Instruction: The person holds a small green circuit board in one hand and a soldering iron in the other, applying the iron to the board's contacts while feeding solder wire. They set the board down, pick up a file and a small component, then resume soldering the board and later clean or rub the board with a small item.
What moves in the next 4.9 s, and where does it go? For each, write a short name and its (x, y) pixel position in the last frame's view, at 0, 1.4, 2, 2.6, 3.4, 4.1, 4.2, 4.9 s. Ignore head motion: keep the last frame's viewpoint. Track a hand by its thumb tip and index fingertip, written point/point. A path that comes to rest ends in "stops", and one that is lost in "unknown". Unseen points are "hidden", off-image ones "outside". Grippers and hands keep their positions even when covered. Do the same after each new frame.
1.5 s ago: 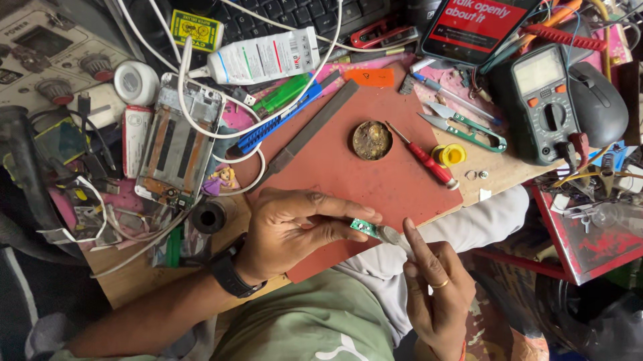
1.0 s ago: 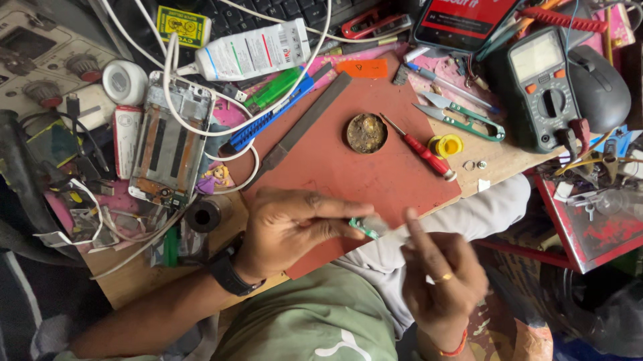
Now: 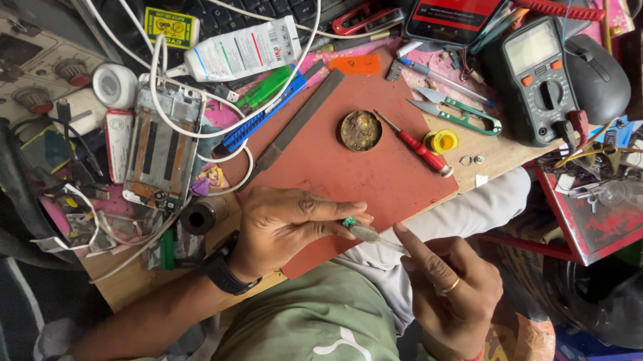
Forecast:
small green circuit board: (353, 226) (363, 225) (426, 212) (370, 219) (373, 229) (362, 222) (366, 224) (377, 233)
clear-handled toothbrush: (400, 249) (416, 216) (487, 205) (430, 217) (429, 223) (402, 225) (406, 226) (400, 238)
left hand: (345, 228)/(357, 202) (343, 227)/(356, 202) (320, 195)/(322, 176) (346, 212)/(346, 197) (356, 240)/(373, 210) (352, 231)/(370, 191) (357, 242)/(375, 196) (367, 251)/(384, 211)
right hand: (408, 259)/(408, 225) (381, 240)/(381, 236) (439, 231)/(434, 230) (387, 235)/(387, 234) (384, 242)/(388, 241) (400, 227)/(405, 208) (405, 229)/(407, 210) (403, 238)/(409, 215)

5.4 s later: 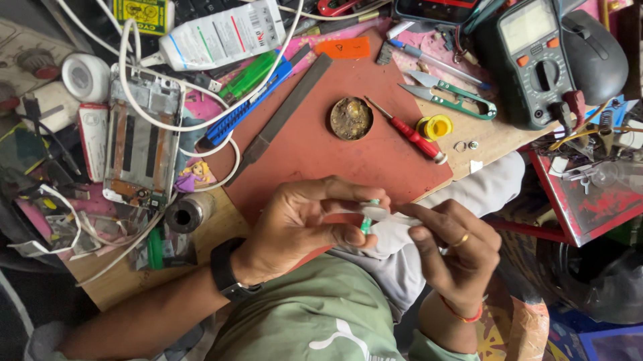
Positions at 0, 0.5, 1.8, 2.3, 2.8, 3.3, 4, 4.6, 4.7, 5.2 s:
small green circuit board: (369, 219) (367, 220) (360, 224) (359, 224) (365, 230) (366, 232) (358, 233) (350, 236) (351, 232) (342, 230)
clear-handled toothbrush: (410, 221) (413, 224) (443, 228) (426, 234) (402, 234) (396, 237) (409, 232) (396, 236) (377, 263) (377, 254)
left hand: (356, 237)/(372, 198) (354, 242)/(372, 199) (348, 245)/(366, 200) (346, 246)/(364, 200) (352, 247)/(372, 206) (352, 246)/(370, 206) (347, 256)/(369, 203) (342, 268)/(362, 206) (337, 272)/(362, 206) (335, 266)/(355, 201)
right hand: (408, 223)/(411, 202) (408, 226)/(412, 206) (435, 230)/(441, 209) (421, 237)/(427, 212) (400, 237)/(403, 215) (399, 234)/(407, 215) (407, 237)/(412, 214) (402, 251)/(396, 232) (393, 256)/(389, 234) (378, 257)/(374, 236)

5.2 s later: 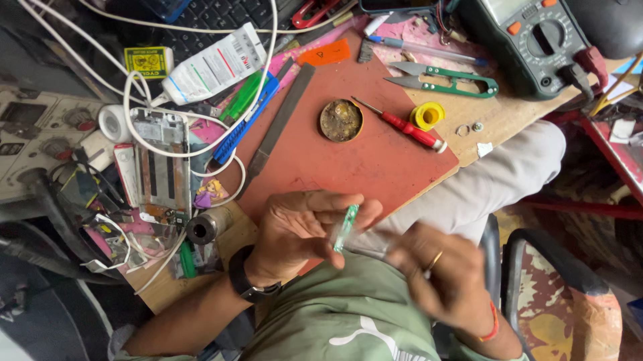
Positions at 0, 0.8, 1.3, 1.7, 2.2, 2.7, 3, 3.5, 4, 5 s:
clear-handled toothbrush: (384, 250) (378, 228) (422, 208) (429, 210) (438, 207) (434, 208) (435, 208) (434, 210) (431, 212) (370, 250)
left hand: (339, 264)/(356, 198) (334, 258)/(350, 196) (329, 264)/(352, 200) (325, 263)/(354, 203) (326, 261)/(357, 202) (321, 256)/(359, 204) (320, 254)/(359, 204) (320, 253)/(359, 203) (321, 251)/(360, 206) (312, 258)/(343, 196)
right hand: (386, 252)/(379, 231) (380, 243)/(377, 234) (421, 219)/(427, 199) (431, 212)/(440, 198) (435, 208)/(445, 193) (431, 210)/(441, 200) (432, 209)/(442, 199) (431, 213)/(441, 204) (429, 214)/(439, 200) (369, 253)/(371, 247)

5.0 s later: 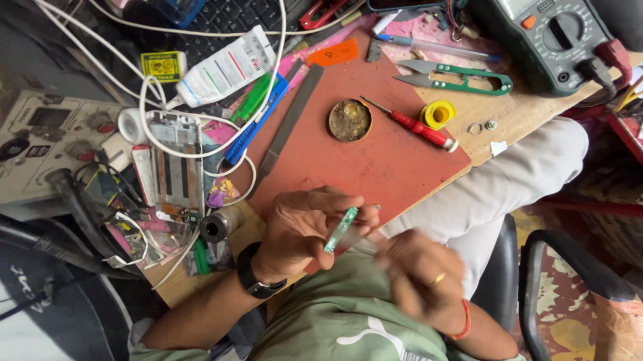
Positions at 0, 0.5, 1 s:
clear-handled toothbrush: (380, 251) (385, 228) (399, 213)
right hand: (379, 254)/(381, 248) (395, 246)/(390, 245) (413, 225)/(413, 209)

